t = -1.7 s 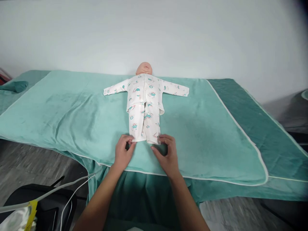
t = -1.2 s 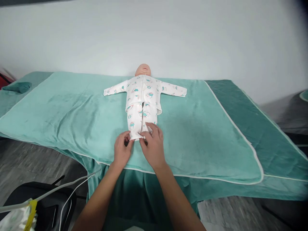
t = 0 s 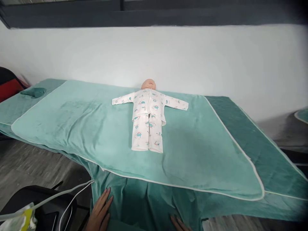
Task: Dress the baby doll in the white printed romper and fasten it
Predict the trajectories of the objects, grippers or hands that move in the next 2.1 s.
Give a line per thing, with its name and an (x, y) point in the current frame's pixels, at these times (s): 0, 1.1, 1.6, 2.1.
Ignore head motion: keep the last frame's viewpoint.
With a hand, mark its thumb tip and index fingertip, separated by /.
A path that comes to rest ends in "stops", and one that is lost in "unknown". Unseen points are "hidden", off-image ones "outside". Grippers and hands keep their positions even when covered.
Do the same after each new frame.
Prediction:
white romper with olive prints: (18, 221) hidden hidden (121, 154)

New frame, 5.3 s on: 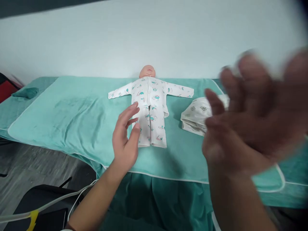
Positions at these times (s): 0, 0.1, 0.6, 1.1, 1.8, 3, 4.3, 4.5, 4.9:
left hand: (139, 124)/(135, 106) (140, 108)/(141, 98) (148, 80)/(154, 77) (146, 81)/(149, 78) (147, 82)/(152, 79) (147, 85)/(150, 85) (150, 86)/(151, 85) stops

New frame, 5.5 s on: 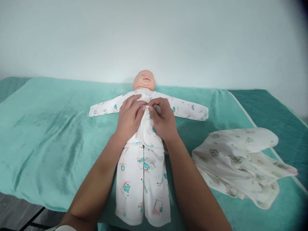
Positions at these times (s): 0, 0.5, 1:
left hand: (144, 108)/(147, 104) (145, 114)/(146, 118) (144, 123)/(146, 122)
right hand: (150, 106)/(149, 108) (160, 101)/(162, 100) (147, 109)/(146, 110)

